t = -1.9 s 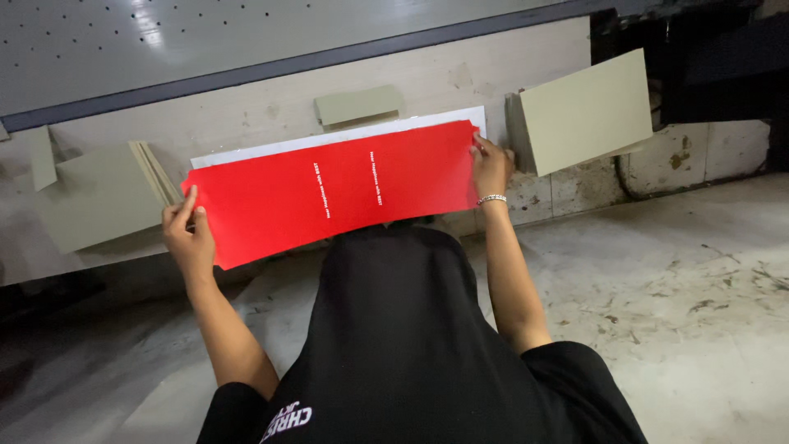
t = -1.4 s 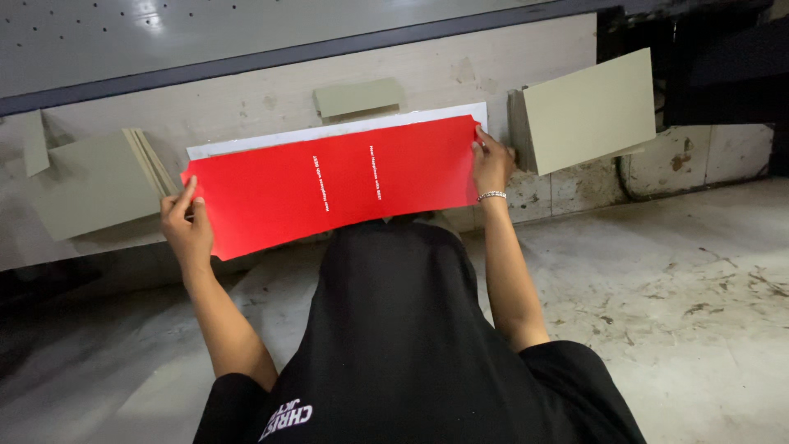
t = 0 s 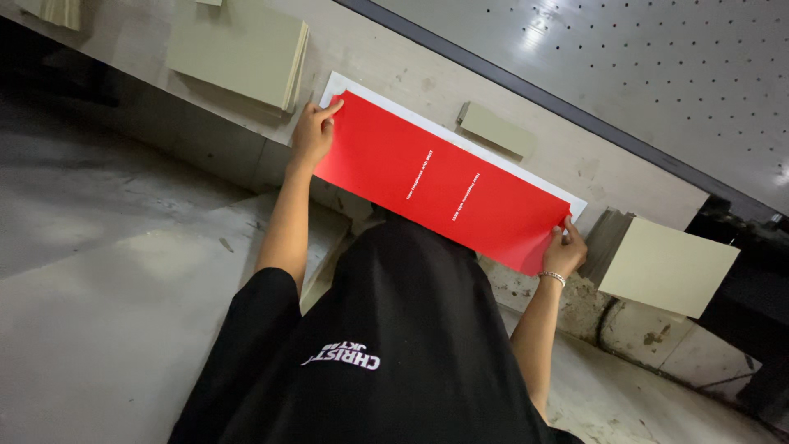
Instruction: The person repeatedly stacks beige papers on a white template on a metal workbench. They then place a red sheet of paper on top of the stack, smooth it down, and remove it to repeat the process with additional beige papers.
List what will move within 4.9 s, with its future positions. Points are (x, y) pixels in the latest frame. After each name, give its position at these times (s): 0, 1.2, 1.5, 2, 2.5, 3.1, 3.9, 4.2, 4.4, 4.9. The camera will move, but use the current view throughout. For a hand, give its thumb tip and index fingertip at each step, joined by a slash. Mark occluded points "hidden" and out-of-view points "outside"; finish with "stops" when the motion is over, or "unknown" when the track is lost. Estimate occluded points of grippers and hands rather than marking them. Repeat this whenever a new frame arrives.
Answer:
red cover sheet with white back: (440, 185) (445, 185) (449, 182) (448, 180) (450, 177) (454, 184) (448, 186) (450, 185) (450, 184) (468, 165)
left hand: (331, 123)/(346, 101) (414, 161)/(416, 126) (399, 143)/(396, 106) (400, 143)/(397, 106) (397, 139)/(395, 103) (407, 150)/(415, 127) (415, 208)/(428, 172) (420, 212)/(441, 207) (422, 208)/(443, 209) (360, 112)/(360, 99)
right hand: (556, 227)/(567, 215) (555, 230)/(570, 220) (489, 178)/(522, 170) (539, 195)/(576, 185) (491, 201)/(528, 182) (521, 213)/(552, 200) (508, 216)/(549, 199) (463, 234)/(455, 204) (462, 233)/(455, 204) (578, 245)/(582, 232)

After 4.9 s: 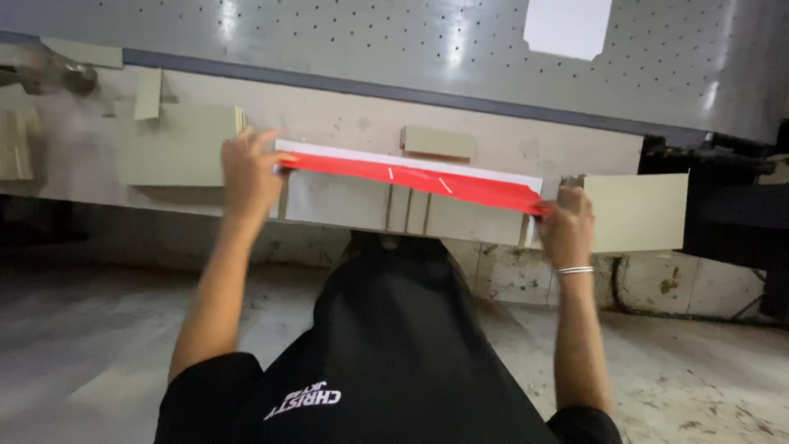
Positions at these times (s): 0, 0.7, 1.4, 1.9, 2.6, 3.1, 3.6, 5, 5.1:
red cover sheet with white back: (413, 180) (371, 84) outside outside outside hidden hidden hidden hidden
large beige paper board: (636, 212) (636, 212) (636, 212) (624, 209) (486, 227) (479, 213) stops
large beige paper board: (173, 144) (173, 144) (173, 144) (173, 144) (173, 144) (173, 144) (182, 152) (339, 198) (339, 197)
right hand: (540, 218)/(538, 204) outside (512, 237)/(512, 236) (567, 245)/(593, 212) (458, 245)/(455, 234) (448, 237)/(441, 221) (447, 243)/(437, 222) (447, 248)/(445, 202) (447, 240)/(443, 191)

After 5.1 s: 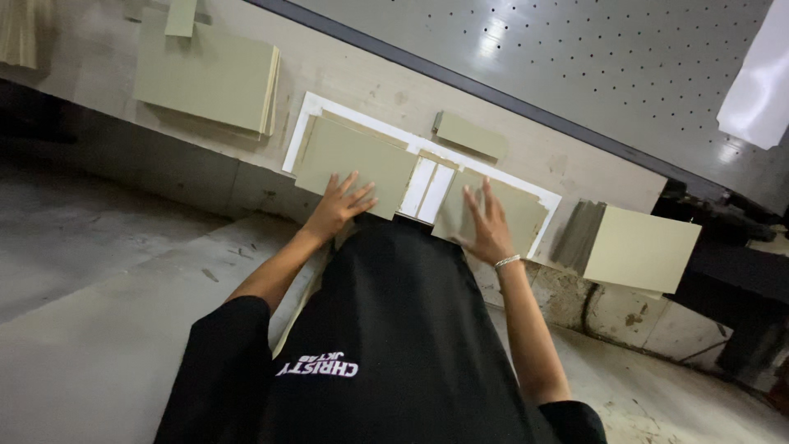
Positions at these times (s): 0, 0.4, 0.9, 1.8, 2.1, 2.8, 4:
large beige paper board: (491, 215) (493, 218) (493, 218) (493, 218) (500, 216) (507, 219) hidden
large beige paper board: (355, 166) (356, 166) (353, 159) (353, 159) (353, 159) (355, 160) (490, 369)
narrow beige paper strip: (472, 134) (464, 132) (460, 190) (440, 186) (437, 192) (446, 193) hidden
narrow beige paper strip: hidden hidden (481, 139) (423, 177) (420, 178) (428, 188) hidden
left hand: (362, 207)/(378, 202) (387, 211)/(391, 188) (456, 128)/(464, 110) (420, 209)/(427, 189) (418, 207)/(421, 191) (419, 194)/(426, 183) (462, 385)/(469, 373)
right hand: (453, 237)/(463, 188) (470, 156)/(479, 128) (454, 211)/(471, 188) (429, 210)/(443, 188) (430, 207)/(453, 177) (431, 206)/(449, 173) (489, 79)/(499, 46)

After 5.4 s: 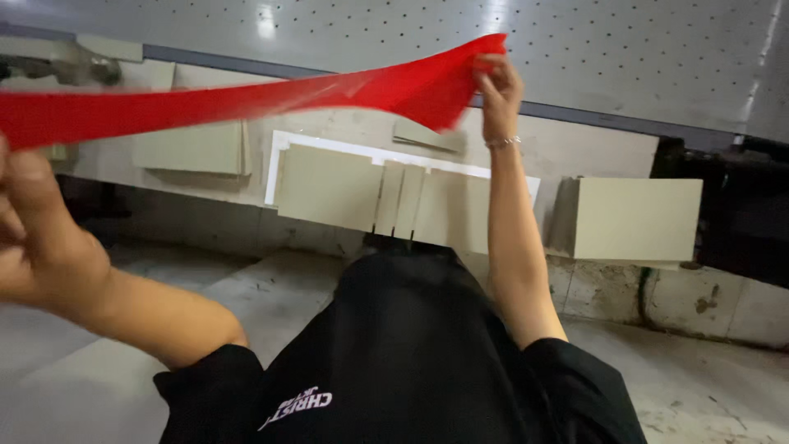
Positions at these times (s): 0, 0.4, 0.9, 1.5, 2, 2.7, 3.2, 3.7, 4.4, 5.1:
red cover sheet with white back: (265, 99) (349, 174) (384, 202) (388, 204) (394, 200) (397, 200) (392, 197) (393, 199) (396, 191) (390, 189)
left hand: (26, 160)/outside (197, 141)/(203, 116) (251, 165)/(261, 139) (256, 170)/(267, 143) (269, 162)/(280, 142) (277, 169)/(284, 150) (277, 167)/(284, 148) (278, 167)/(284, 149) (300, 162)/(283, 138) (431, 198)/(427, 171)
right hand: (475, 72)/(480, 58) (500, 186)/(510, 166) (516, 210)/(525, 195) (518, 210)/(524, 196) (515, 208)/(521, 194) (516, 206)/(522, 192) (511, 207)/(518, 193) (512, 207)/(519, 193) (344, 190)/(345, 164) (476, 179)/(507, 154)

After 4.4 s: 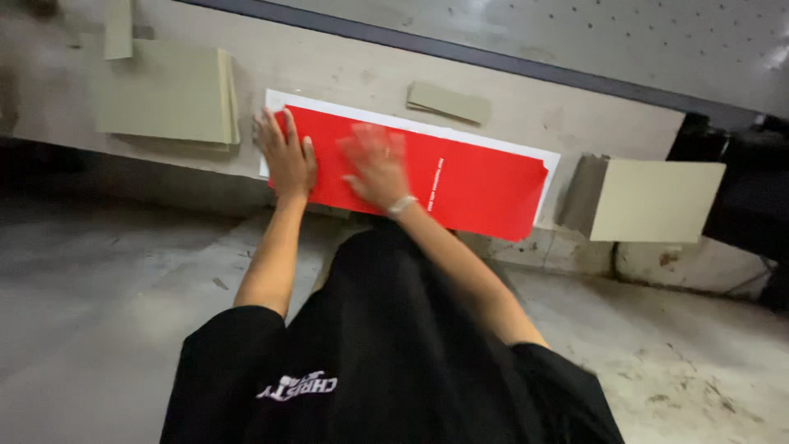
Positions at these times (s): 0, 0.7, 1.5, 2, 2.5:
left hand: (305, 137)/(285, 109) (453, 184)/(450, 154) (322, 134)/(306, 102) (446, 200)/(447, 166) (396, 208)/(396, 171)
right hand: (357, 170)/(359, 144) (498, 161)/(535, 135) (380, 174)/(397, 139) (496, 184)/(518, 158) (409, 221)/(420, 183)

